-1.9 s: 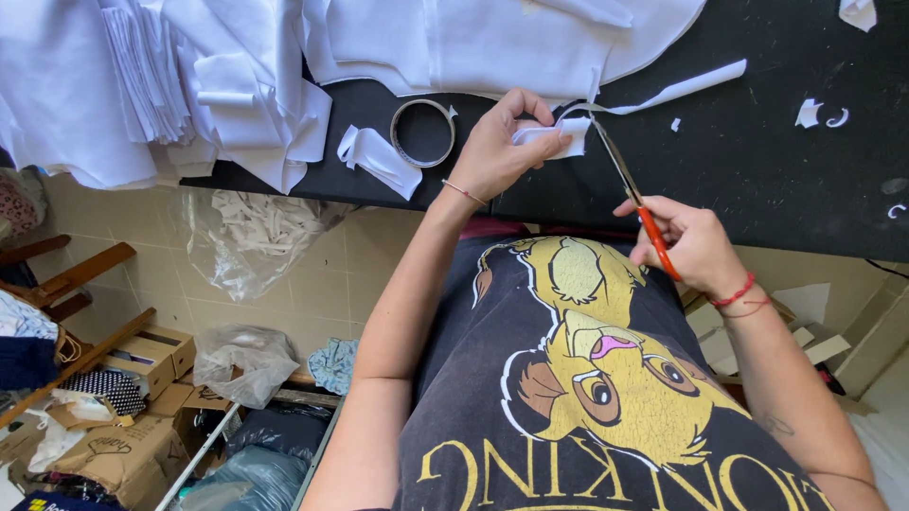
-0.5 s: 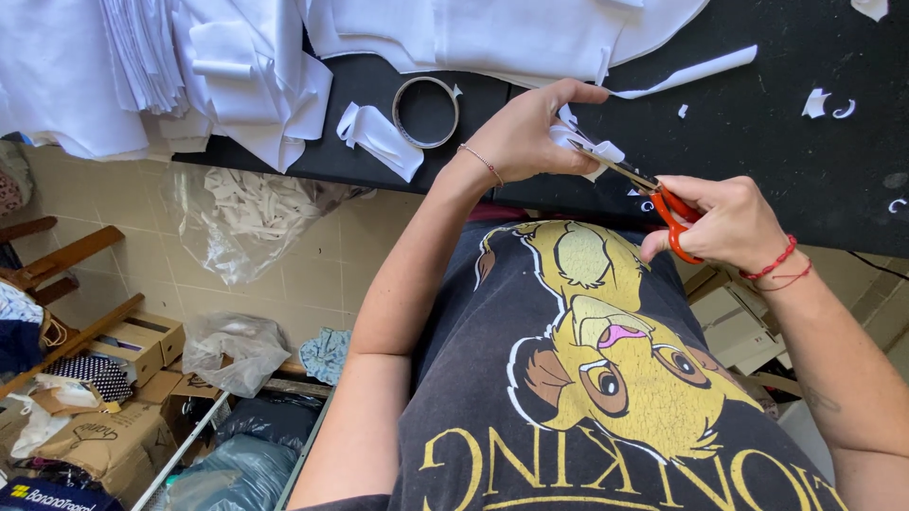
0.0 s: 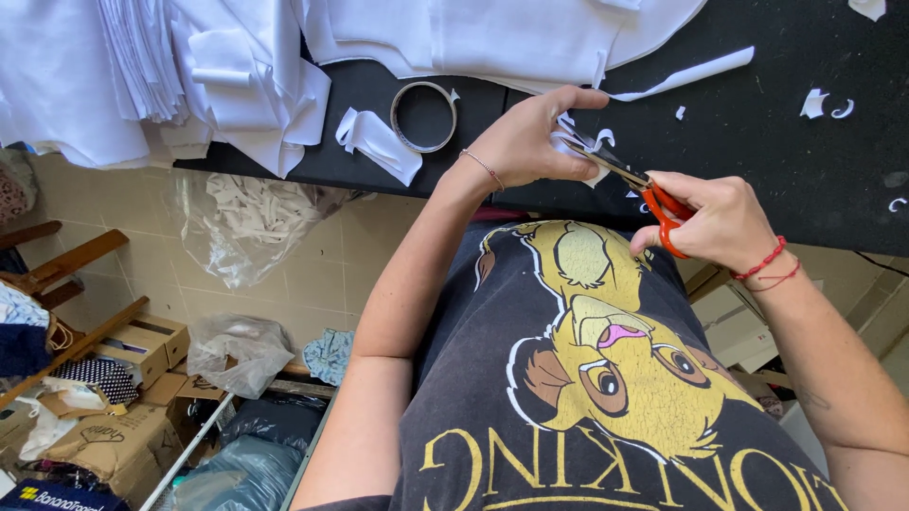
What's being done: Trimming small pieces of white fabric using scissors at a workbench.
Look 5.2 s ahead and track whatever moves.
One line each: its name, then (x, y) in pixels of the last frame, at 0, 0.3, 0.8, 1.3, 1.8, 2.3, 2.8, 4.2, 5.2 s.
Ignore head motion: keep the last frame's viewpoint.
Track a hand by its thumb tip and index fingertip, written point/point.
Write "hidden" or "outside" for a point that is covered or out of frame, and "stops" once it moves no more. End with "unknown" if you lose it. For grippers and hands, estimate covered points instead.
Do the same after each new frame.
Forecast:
orange-handled scissors: (642, 186) (645, 190) (666, 225) (645, 200) (645, 199) (642, 189) (687, 151) (599, 147) (582, 48)
small narrow white fabric piece: (582, 152) (576, 152) (590, 153) (587, 160) (586, 160) (584, 160) (598, 152) (508, 15) (425, 56)
left hand: (594, 177)/(606, 104) (592, 172)/(605, 102) (607, 167)/(617, 109) (601, 185)/(619, 61) (602, 185)/(620, 64) (610, 185)/(622, 60) (626, 170)/(635, 80) outside (421, 30)/(435, 30)
right hand: (626, 253)/(665, 208) (633, 251)/(654, 210) (670, 278)/(645, 239) (634, 271)/(645, 194) (637, 267)/(651, 206) (625, 260)/(645, 187) (636, 209)/(658, 169) (620, 226)/(564, 190) (586, 125)/(545, 92)

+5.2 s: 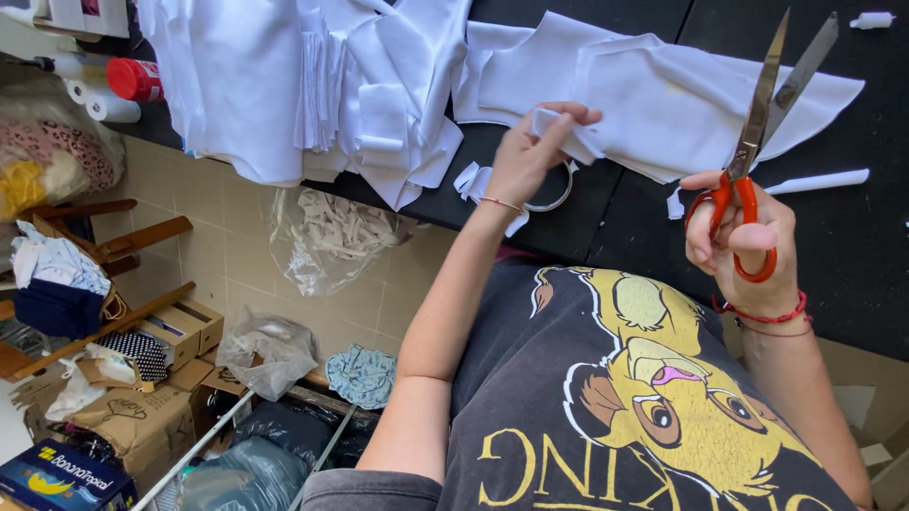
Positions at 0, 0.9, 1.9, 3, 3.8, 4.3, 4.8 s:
orange-handled scissors: (740, 163) (691, 226) (908, 339) (899, 307) (841, 269) (805, 230) (802, 239)
small narrow white fabric piece: (568, 135) (612, 157) outside (655, 198) (632, 105) stops
left hand: (577, 117)/(585, 116) (621, 159)/(635, 116) outside (671, 177)/(652, 173) (581, 132)/(571, 105) (476, 193)/(466, 193) (456, 237)/(469, 247)
right hand: (743, 230)/(685, 187) (704, 287)/(657, 240) (857, 386)/(865, 339) (853, 315)/(842, 303) (800, 282)/(795, 264) (762, 259)/(768, 231) (760, 269)/(768, 242)

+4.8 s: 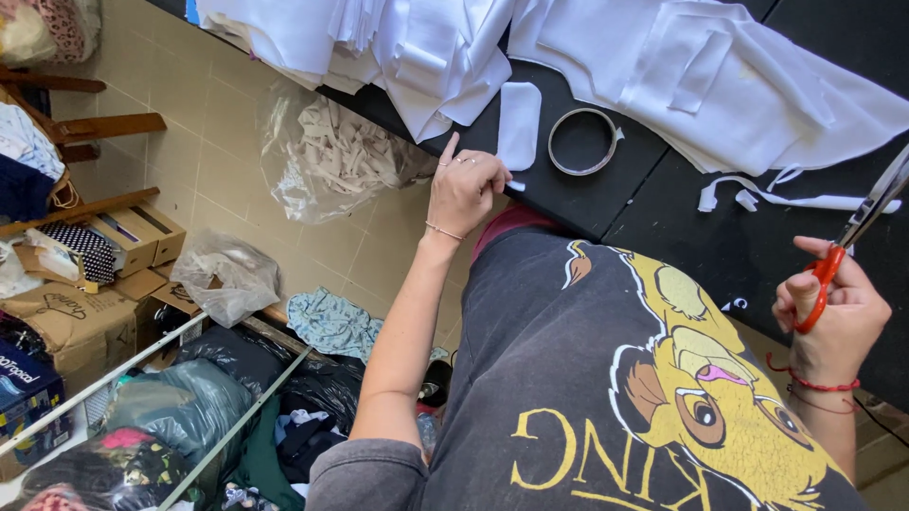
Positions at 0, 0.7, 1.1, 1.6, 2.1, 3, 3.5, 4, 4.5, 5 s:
orange-handled scissors: (841, 244) (822, 241) (823, 242) (801, 232) (791, 238) (806, 236) (796, 179) (747, 166) (738, 172) (599, 96)
curled white fabric piece: (425, 38) (431, 35) (435, 96) (416, 92) (424, 92) (391, 113) hidden hidden hidden hidden
bunch of large white fabric pieces: (476, 20) (476, 20) (476, 20) (476, 20) (476, 20) outside outside outside (425, 15) (425, 15)
left hand: (481, 179)/(493, 192) (406, 81)/(396, 26) (399, 97)/(411, 100) (407, 102)/(392, 103) (399, 124)/(384, 117) outside outside outside (490, 106)/(472, 96) (479, 102)/(467, 90)
right hand: (793, 265)/(799, 244) (765, 262)/(780, 241) (767, 262)/(780, 242) (751, 255)/(766, 234) (739, 262)/(755, 239) (746, 265)/(766, 235) (736, 215)/(742, 192) (698, 199)/(702, 182) (692, 201)/(696, 186) (550, 142)/(578, 128)

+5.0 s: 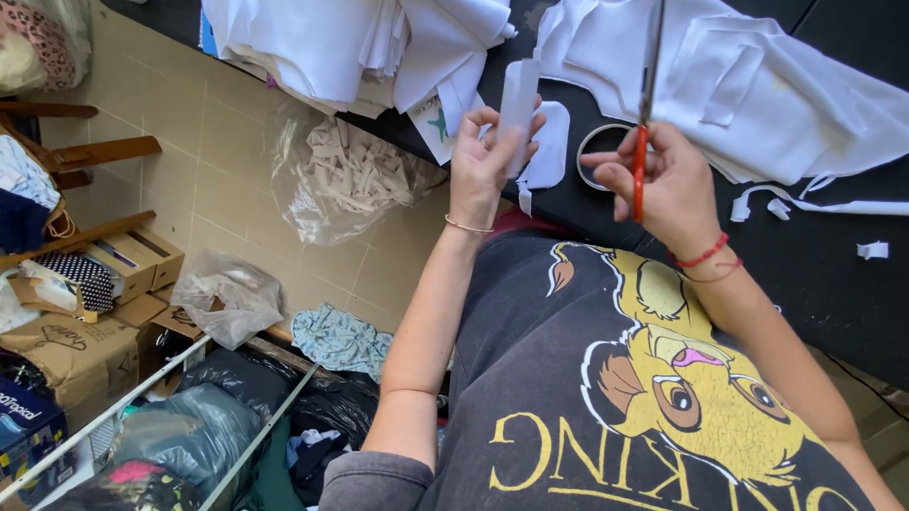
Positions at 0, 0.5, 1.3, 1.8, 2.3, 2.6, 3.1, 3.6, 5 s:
orange-handled scissors: (643, 121) (573, 92) outside outside (899, 284) (892, 277) (874, 272) (878, 276) outside
rounded white fabric scrap with a tail: (548, 146) (548, 146) (882, 303) outside stops
wide folded white fabric piece: (517, 111) (500, 110) (743, 194) (847, 290) (834, 290) (816, 297) (807, 294) (807, 293) (861, 293)
left hand: (516, 128)/(500, 116) (481, 130)/(481, 126) (742, 214)/(741, 135) (826, 306)/(850, 309) (821, 289)/(824, 282) (796, 293)/(788, 285) (795, 282)/(775, 275) (778, 294)/(751, 288) (854, 296)/(830, 268)
right hand: (594, 168)/(621, 151) (546, 150)/(595, 112) outside outside (835, 313)/(888, 287) (829, 306)/(868, 285) (833, 297)/(860, 283) (843, 301)/(865, 284) (889, 306)/outside

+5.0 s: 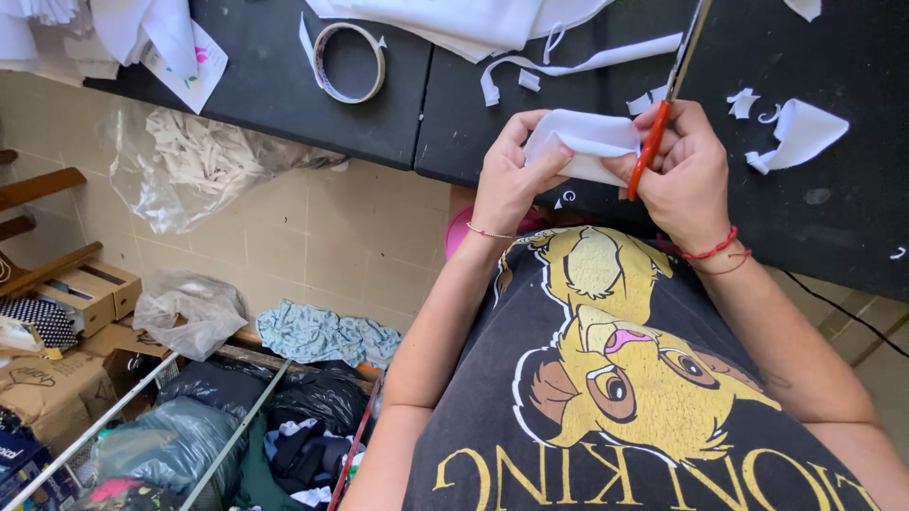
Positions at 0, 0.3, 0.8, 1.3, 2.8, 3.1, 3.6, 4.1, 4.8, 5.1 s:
orange-handled scissors: (668, 99) (684, 85) (727, 101) (651, 175) (679, 163) (686, 187) (686, 187) (693, 179) (678, 178) (678, 178)
wide folded white fabric piece: (585, 145) (594, 138) (609, 111) (587, 40) (616, 83) (613, 120) (612, 123) (634, 85) stops
left hand: (571, 149)/(556, 125) (590, 133)/(572, 126) (587, 82)/(583, 85) (545, 29)/(550, 30) (612, 53)/(611, 65) (638, 115)/(609, 108) (612, 126)/(601, 77) (638, 96)/(615, 62) (650, 102)/(637, 87) (652, 102)/(644, 85)
right hand: (605, 152)/(644, 121) (624, 128)/(651, 112) (652, 155)/(685, 132) (658, 242)/(623, 198) (667, 229)/(647, 184) (676, 261)/(663, 201) (670, 263)/(670, 196) (670, 257)/(668, 190) (646, 252)/(651, 196) (639, 239)/(652, 194)

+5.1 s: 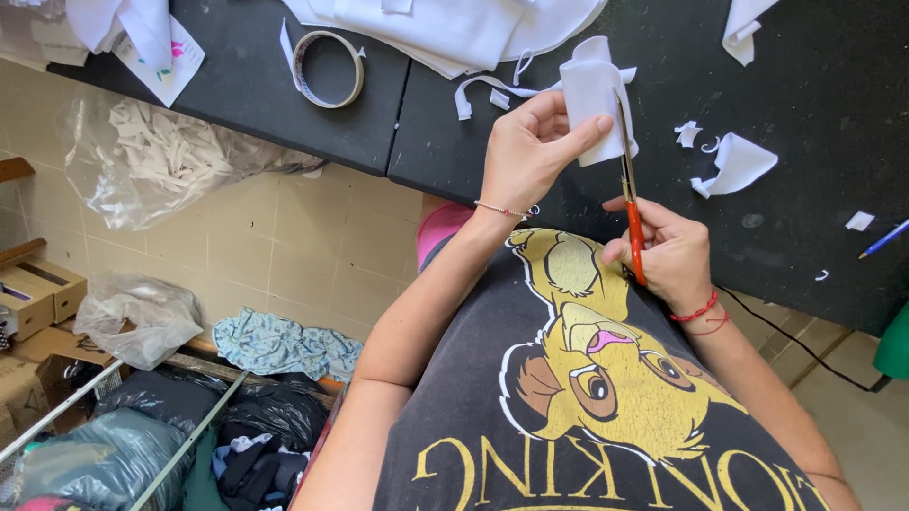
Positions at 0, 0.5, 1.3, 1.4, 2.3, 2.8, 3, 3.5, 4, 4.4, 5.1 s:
orange-handled scissors: (631, 196) (639, 186) (640, 178) (639, 180) (646, 193) (649, 199) (646, 203) (643, 199) (707, 146) (662, 202) (641, 213)
wide folded white fabric piece: (594, 104) (610, 113) (614, 127) (613, 127) (606, 126) (601, 142) (596, 145) (598, 161) (608, 181) (561, 108) (599, 141)
left hand: (607, 123)/(601, 109) (624, 133)/(614, 119) (622, 126)/(621, 123) (623, 123)/(620, 123) (614, 117)/(613, 115) (618, 143)/(617, 136) (616, 144)/(614, 138) (617, 163)/(616, 157) (623, 200)/(606, 174) (559, 103)/(557, 92) (597, 139)/(602, 124)
right hand: (596, 250)/(609, 210) (603, 238)/(616, 189) (603, 237)/(615, 190) (598, 234)/(615, 190) (640, 254)/(619, 200) (623, 269)/(626, 200) (615, 261)/(627, 207) (613, 252)/(628, 203) (641, 184)/(670, 167) (671, 267)/(631, 235) (687, 284)/(595, 235)

